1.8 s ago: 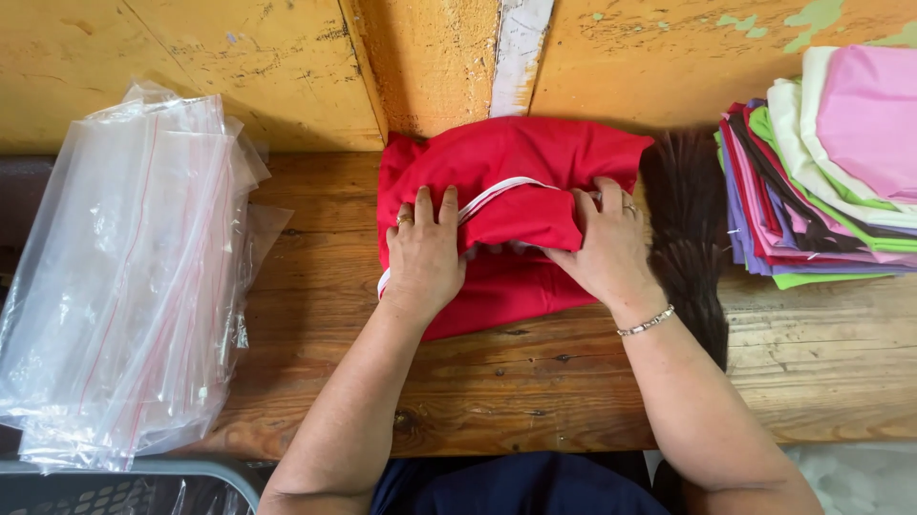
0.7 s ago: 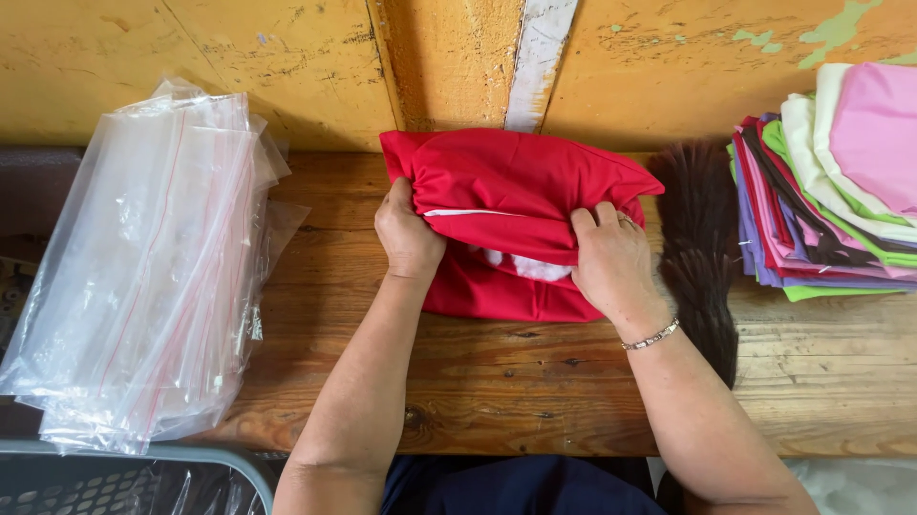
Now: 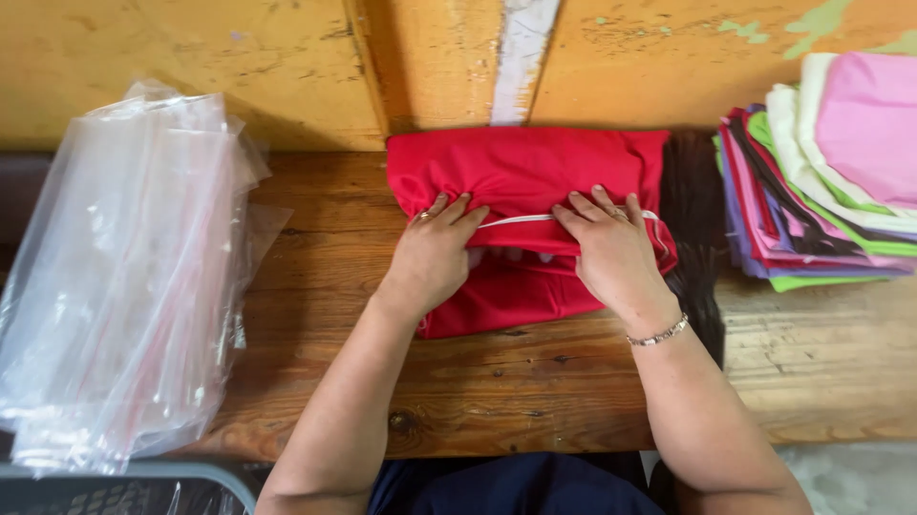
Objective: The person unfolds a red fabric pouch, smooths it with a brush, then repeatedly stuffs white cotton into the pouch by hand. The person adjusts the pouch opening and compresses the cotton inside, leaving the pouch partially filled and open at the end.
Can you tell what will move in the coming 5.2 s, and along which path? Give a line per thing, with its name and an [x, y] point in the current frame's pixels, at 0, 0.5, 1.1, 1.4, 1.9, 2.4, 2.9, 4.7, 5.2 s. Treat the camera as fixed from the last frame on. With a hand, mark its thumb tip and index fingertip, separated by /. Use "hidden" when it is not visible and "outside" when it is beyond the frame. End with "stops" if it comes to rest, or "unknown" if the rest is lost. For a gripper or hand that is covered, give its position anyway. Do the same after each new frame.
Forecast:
left hand: [471, 249]/[486, 211] [534, 283]/[530, 220] [834, 501]/[812, 501] outside outside/[772, 514] outside/[752, 506] [756, 509]/[764, 500] outside/[867, 465] outside
right hand: [577, 263]/[554, 213] [619, 290]/[636, 229] outside outside outside/[822, 507] outside outside/[797, 470] unknown

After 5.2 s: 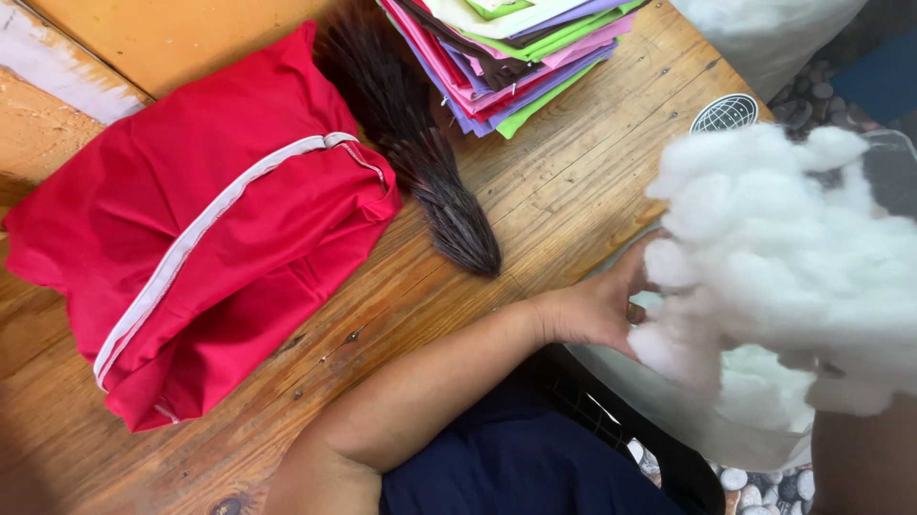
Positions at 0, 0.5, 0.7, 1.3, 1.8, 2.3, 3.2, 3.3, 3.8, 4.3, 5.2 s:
red fabric zipper pouch: [212, 229] [212, 229] [212, 229] [212, 229] [212, 196] [189, 206] [182, 201] [189, 193] [179, 203] [213, 190] [166, 195]
clump of white cotton stuffing: [788, 257] [629, 205] [507, 198] [275, 317] [282, 318] [299, 284] [275, 275] [248, 283] [272, 255] [271, 257] [247, 249]
left hand: [676, 363]/[674, 217] [550, 315]/[538, 240] [440, 306]/[418, 215] [202, 401]/[130, 296] [198, 317]/[138, 247] [194, 274]/[160, 255] [201, 279]/[193, 272] [206, 286]/[192, 279] [272, 310]/[231, 270] [222, 282]/[211, 265] [270, 302]/[176, 241]

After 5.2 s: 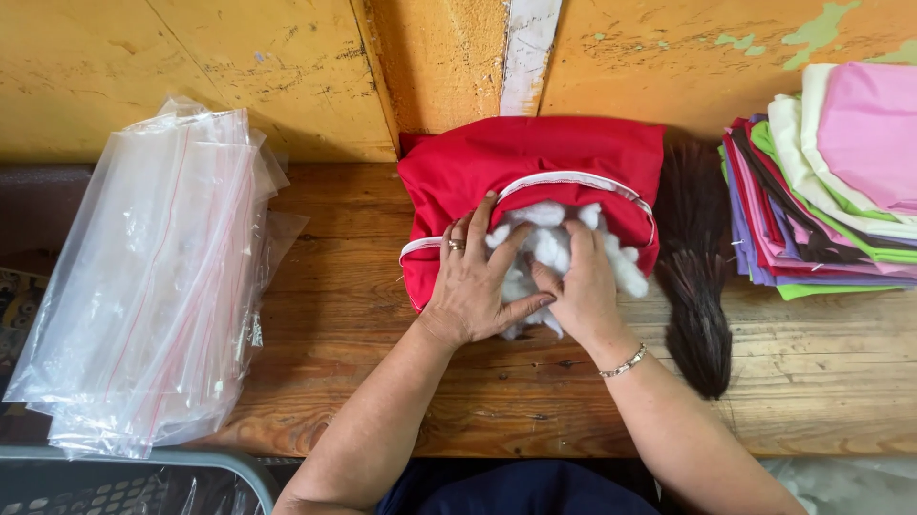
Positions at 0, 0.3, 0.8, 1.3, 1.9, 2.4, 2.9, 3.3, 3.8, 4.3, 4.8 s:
clump of white cotton stuffing: [552, 257] [550, 264] [549, 263] [543, 261] [548, 266] [536, 279] [530, 290] [521, 278] [520, 270] [515, 265] [525, 274]
left hand: [551, 301]/[524, 228] [516, 273]/[514, 229] [513, 266]/[519, 231] [527, 277]/[518, 222] [529, 263]/[526, 232] [517, 273]/[506, 211] [498, 266]/[496, 244] [495, 286]/[488, 221] [464, 263]/[469, 219] [471, 262]/[446, 211] [501, 274]/[488, 232]
right hand: [532, 266]/[565, 221] [570, 254]/[582, 225] [594, 255]/[597, 244] [556, 262]/[569, 218] [545, 256]/[539, 230] [524, 284]/[548, 230] [549, 266]/[570, 235] [529, 300]/[531, 245] [512, 294]/[519, 262] [525, 313]/[525, 235] [514, 304]/[524, 259]

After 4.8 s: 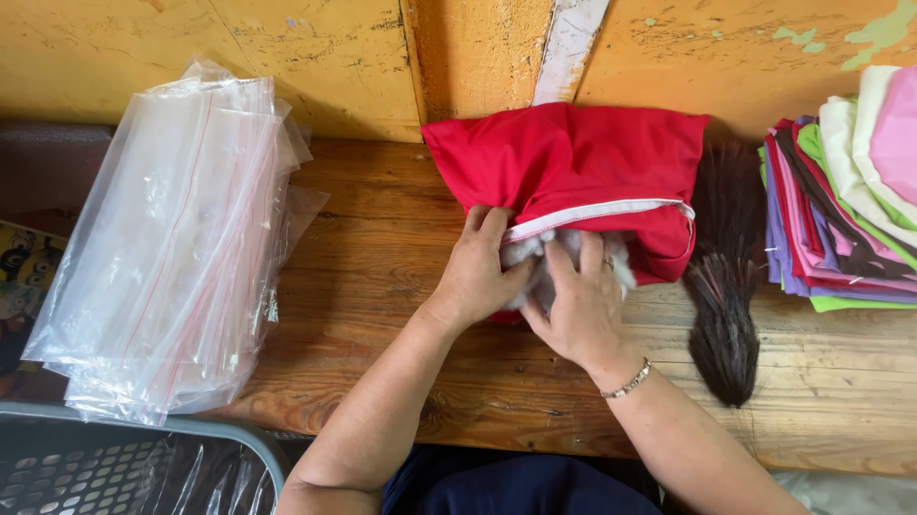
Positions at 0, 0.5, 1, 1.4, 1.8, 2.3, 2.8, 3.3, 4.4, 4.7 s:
red fabric zipper pouch: [566, 195] [561, 196] [563, 193] [558, 196] [560, 194] [561, 196] [556, 194] [555, 196] [585, 207] [585, 212]
clump of white cotton stuffing: [552, 265] [552, 267] [551, 259] [553, 256] [565, 262] [598, 267] [588, 264] [566, 259] [571, 266] [576, 264]
left hand: [526, 264]/[515, 219] [488, 295]/[490, 248] [538, 259]/[507, 218] [492, 249]/[479, 223] [537, 279]/[531, 228] [562, 300]/[565, 205] [571, 274]/[556, 212] [568, 251]/[528, 208] [441, 225]/[428, 242] [451, 207]/[468, 223]
right hand: [536, 295]/[550, 249] [592, 245]/[602, 237] [568, 279]/[577, 228] [610, 257]/[604, 231] [589, 266]/[577, 238] [634, 273]/[677, 205] [629, 261]/[683, 198] [611, 279]/[642, 221] [767, 250]/[763, 200] [754, 236]/[763, 204]

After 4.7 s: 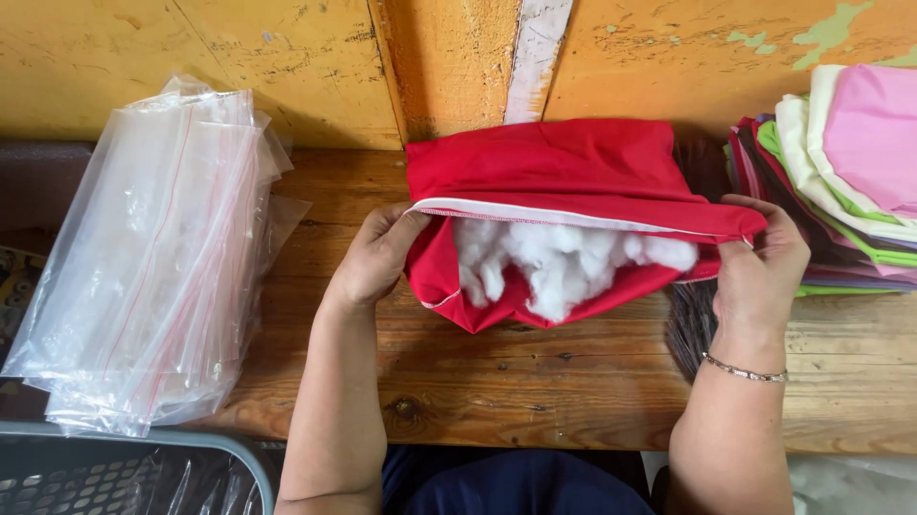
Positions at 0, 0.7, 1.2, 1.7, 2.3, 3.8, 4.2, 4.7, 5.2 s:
red fabric zipper pouch: [559, 212] [556, 217] [551, 225] [550, 230] [553, 231] [448, 266] [446, 263] [452, 268] [476, 248]
clump of white cotton stuffing: [552, 262] [517, 278] [535, 291] [525, 312] hidden [516, 319] [514, 330] hidden hidden
left hand: [429, 210]/[446, 225] [426, 253]/[434, 223] [447, 308]/[446, 256] [499, 240]/[466, 199] [540, 273]/[540, 224] [585, 211]/[596, 171] [562, 208]/[565, 216] [563, 227]/[560, 188] [585, 266]/[586, 214]
right hand: [720, 230]/[726, 200] [554, 272]/[571, 225] [565, 298]/[580, 213] [542, 299]/[550, 271] [555, 296]/[559, 281] [589, 207]/[587, 204] [588, 224]/[583, 219] [629, 186]/[626, 190] [677, 169]/[687, 165]

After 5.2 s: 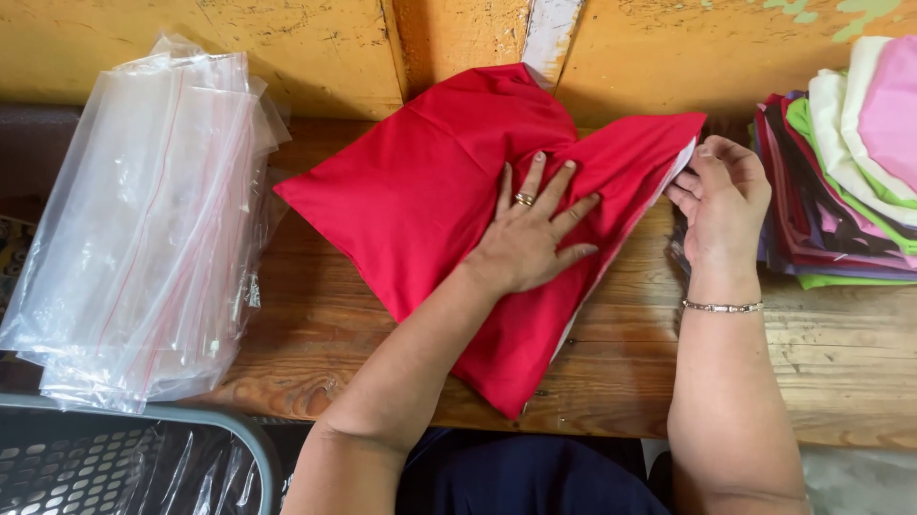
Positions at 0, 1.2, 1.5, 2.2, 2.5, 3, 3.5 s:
red fabric zipper pouch: [480, 229] [492, 212] [494, 206] [489, 202] [488, 199] [491, 213] [489, 224]
left hand: [593, 250]/[597, 195] [548, 413]/[555, 315] [546, 355]/[548, 327] [539, 318]/[544, 309] [526, 330]/[531, 326] [540, 329]/[531, 300] [563, 327]/[559, 276]
right hand: [697, 149]/[708, 145] [572, 268]/[569, 275] [565, 253]/[571, 270] [550, 309]/[554, 317] [579, 295]/[584, 293] [600, 274]/[601, 271] [577, 296]/[575, 289]

